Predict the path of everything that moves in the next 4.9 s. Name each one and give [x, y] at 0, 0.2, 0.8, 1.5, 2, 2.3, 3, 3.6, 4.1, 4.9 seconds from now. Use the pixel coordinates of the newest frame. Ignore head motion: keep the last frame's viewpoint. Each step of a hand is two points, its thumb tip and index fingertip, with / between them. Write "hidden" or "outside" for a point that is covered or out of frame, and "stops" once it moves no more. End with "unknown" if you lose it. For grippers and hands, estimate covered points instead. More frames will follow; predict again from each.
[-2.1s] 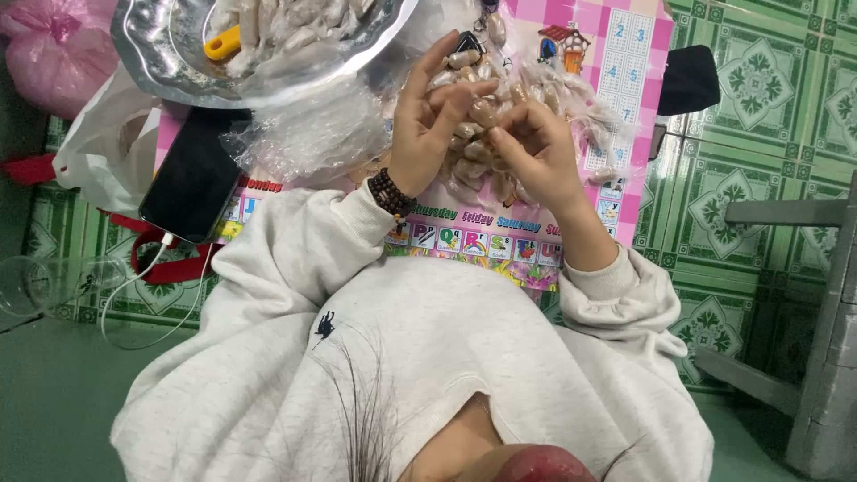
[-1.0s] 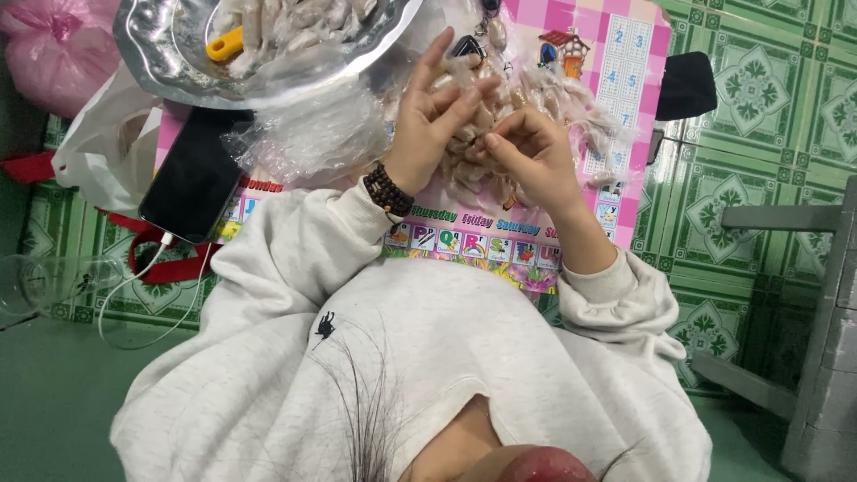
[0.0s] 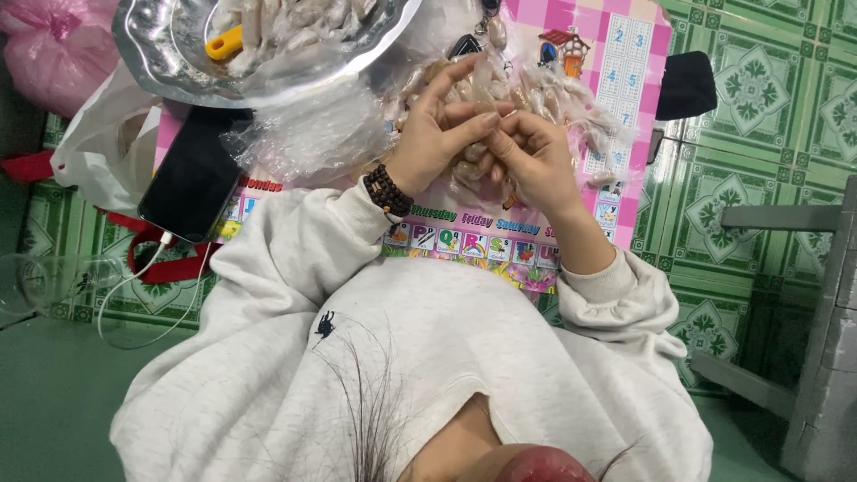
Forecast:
small plastic-wrapped beige sweet: [483, 102] [482, 100] [486, 109] [489, 120] [487, 130] [493, 131] [480, 113] [480, 116] [492, 121] [505, 136]
left hand: [489, 125]/[478, 56] [486, 122]/[484, 70] [484, 128]/[502, 120] [475, 106]/[505, 95] [494, 146]/[493, 148] [493, 149]/[508, 142] [493, 134]/[506, 90] [484, 119]/[498, 97] [456, 105]/[506, 77] [486, 137]/[495, 104]
right hand: [492, 133]/[491, 142] [491, 134]/[494, 145] [495, 139]/[494, 149] [485, 144]/[479, 157] [494, 148]/[483, 159] [496, 153]/[489, 159] [482, 145]/[477, 148] [482, 149]/[478, 158] [491, 141]/[490, 157] [493, 149]/[518, 122]

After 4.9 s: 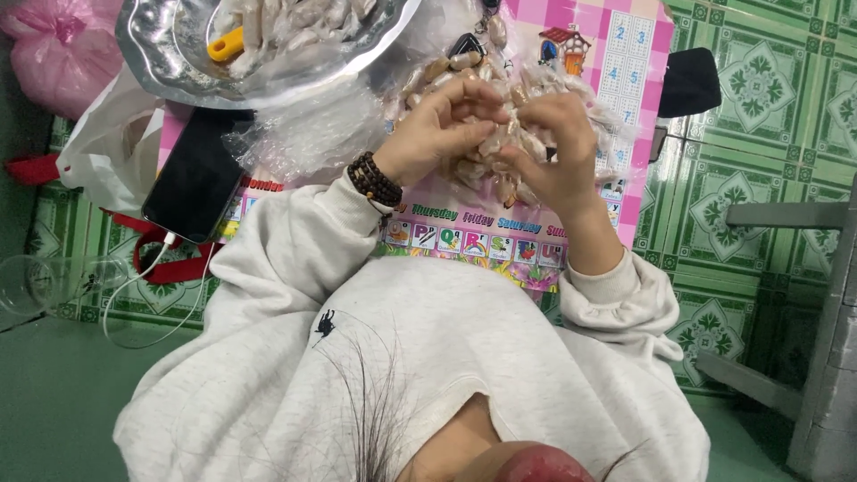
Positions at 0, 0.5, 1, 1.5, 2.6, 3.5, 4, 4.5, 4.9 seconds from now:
small plastic-wrapped beige sweet: [506, 131] [489, 123] [587, 74] hidden hidden hidden hidden hidden hidden
small plastic-wrapped beige sweet: hidden hidden hidden hidden [492, 132] [478, 124] [587, 92] hidden hidden
left hand: [487, 132]/[497, 99] [491, 127]/[492, 125] [468, 89]/[474, 70] [459, 94]/[459, 73] [485, 139]/[490, 121] [490, 142]/[495, 82] [476, 107]/[470, 99] [478, 101]/[473, 103] [485, 112]/[495, 93]
right hand: [494, 144]/[519, 117] [487, 132]/[488, 113] [578, 74]/[579, 66] [564, 82]/[570, 71] [482, 149]/[487, 125] [474, 162]/[479, 122] [575, 76]/[582, 65] [595, 84]/[594, 79] [583, 62]/[594, 60]

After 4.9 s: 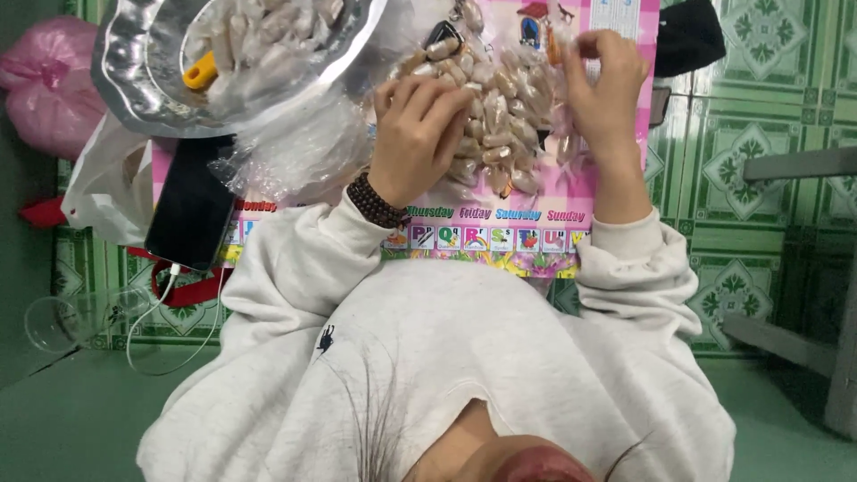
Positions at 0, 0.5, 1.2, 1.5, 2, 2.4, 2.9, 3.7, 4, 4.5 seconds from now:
small plastic-wrapped beige sweet: hidden [468, 126] [455, 111] [476, 120] [473, 122] [471, 115] [469, 102] [475, 113] [474, 110] [456, 113]
left hand: [465, 112]/[473, 93] [457, 120]/[472, 104] [465, 134]/[459, 81] [480, 137]/[472, 107] [473, 128]/[452, 123] [456, 115]/[450, 96] [457, 112]/[464, 92] [463, 124]/[462, 69] [446, 115]/[400, 33] [432, 115]/[443, 57]
right hand: [565, 51]/[576, 49] [485, 136]/[489, 109] [465, 139]/[469, 116] [467, 140]/[482, 121] [492, 146]/[498, 104] [505, 121]/[507, 88] [496, 120]/[519, 93] [499, 121]/[505, 67] [499, 117]/[510, 67] [490, 122]/[505, 63]

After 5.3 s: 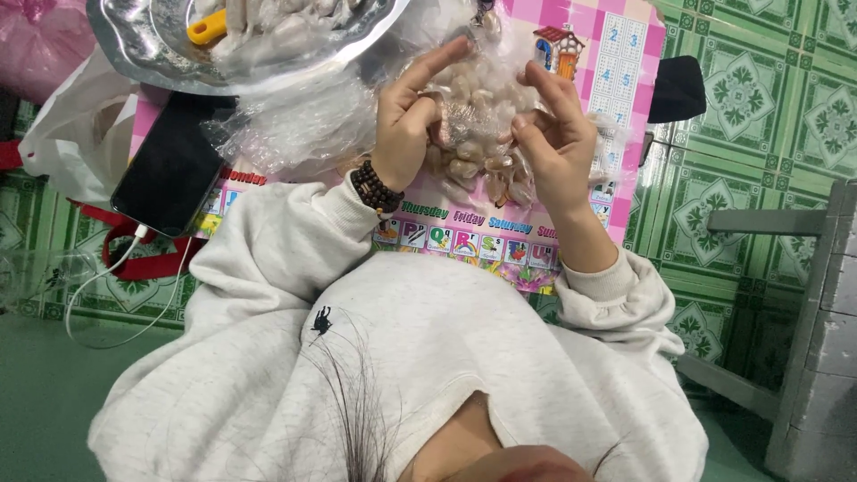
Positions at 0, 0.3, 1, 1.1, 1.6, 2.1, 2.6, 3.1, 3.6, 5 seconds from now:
clear plastic wrapper: [482, 104] [473, 104] [449, 172] [459, 140] [398, 12] [288, 114] [297, 109] [306, 125] hidden hidden
left hand: [434, 112]/[461, 43] [439, 109]/[469, 57] [424, 143]/[462, 100] [400, 108]/[400, 45] [338, 124]/[295, 69] [304, 153]/[257, 92] [296, 125]/[288, 117] [302, 120]/[279, 91] [306, 114]/[263, 95] [490, 106]/[489, 59]
right hand: [516, 123]/[534, 64] [507, 122]/[506, 108] [462, 186]/[470, 184] [472, 166]/[485, 174] [387, 3]/outside [317, 132]/[312, 118] [328, 147]/[322, 129] [328, 141]/[320, 100] [463, 84]/[469, 45] [509, 88]/[509, 75]

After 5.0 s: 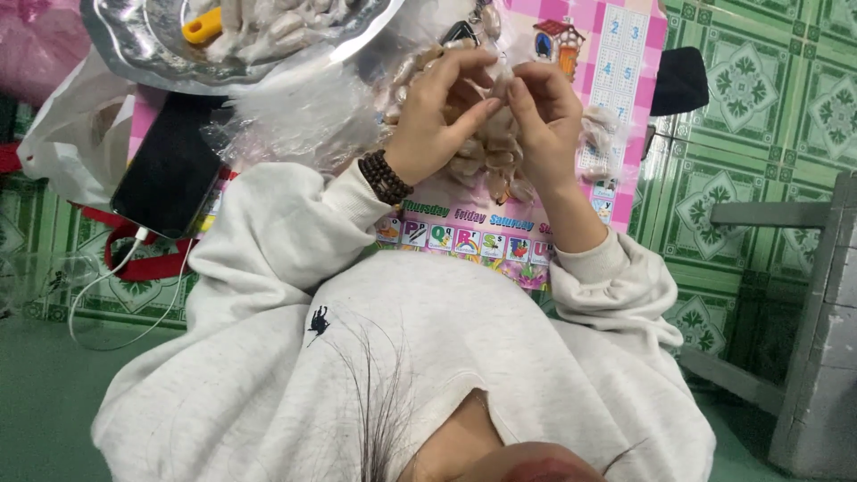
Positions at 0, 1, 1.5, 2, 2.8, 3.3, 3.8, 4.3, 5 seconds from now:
small plastic-wrapped beige sweet: [502, 88] [500, 93] [491, 98] [490, 103] [490, 97] [490, 96] [480, 103] [458, 86] [458, 96]
clear plastic wrapper: hidden [508, 84] [502, 72] [495, 80] [499, 66] [501, 65] [508, 68] [515, 76] [485, 70]
left hand: [494, 106]/[494, 59] [481, 103]/[479, 88] [472, 101]/[494, 52] [473, 110]/[462, 20] [460, 84]/[473, 66] [467, 102]/[469, 35] [465, 102]/[474, 29] [473, 96]/[459, 20] [484, 112]/[450, 17]
right hand: [513, 88]/[513, 74] [504, 115]/[517, 82] [510, 100]/[520, 87] [517, 95]/[542, 87] [520, 92]/[528, 62] [514, 103]/[536, 42] [536, 103]/[551, 41] [538, 104]/[563, 41] [493, 126]/[506, 64]

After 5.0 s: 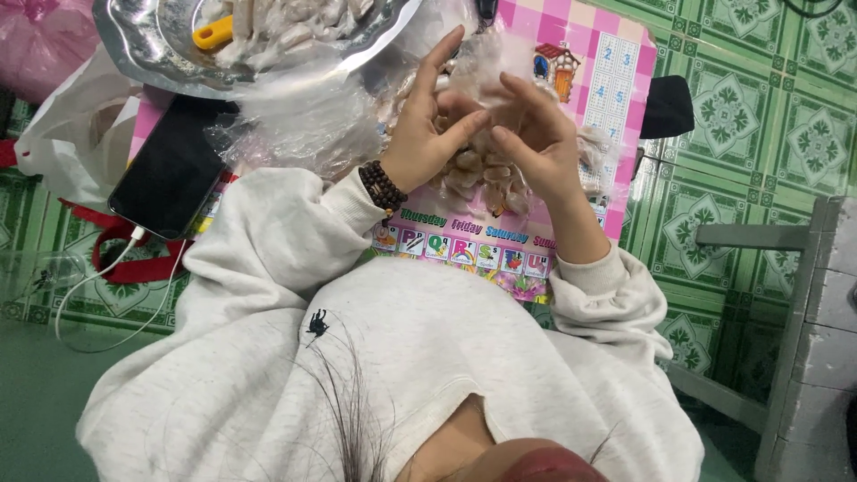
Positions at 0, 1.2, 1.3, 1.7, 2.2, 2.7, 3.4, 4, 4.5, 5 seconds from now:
clear plastic wrapper: [485, 83] [494, 93] [493, 93] [493, 93] [511, 75] [357, 32] [289, 116] [314, 132] [305, 126] hidden
left hand: [483, 123]/[452, 32] [468, 106]/[472, 36] [470, 110]/[469, 36] [467, 114]/[439, 19] [263, 36]/outside [345, 145]/[305, 87] [303, 132]/[283, 90] [301, 134]/[289, 92] [307, 116]/[278, 99] [325, 130]/[279, 91]
right hand: [492, 136]/[505, 78] [504, 124]/[533, 51] [506, 124]/[536, 49] [513, 123]/[540, 50] [507, 103]/[546, 31] [398, 53]/outside [336, 159]/[300, 122] [332, 134]/[319, 96] [324, 125]/[317, 85] [346, 111]/[344, 44]

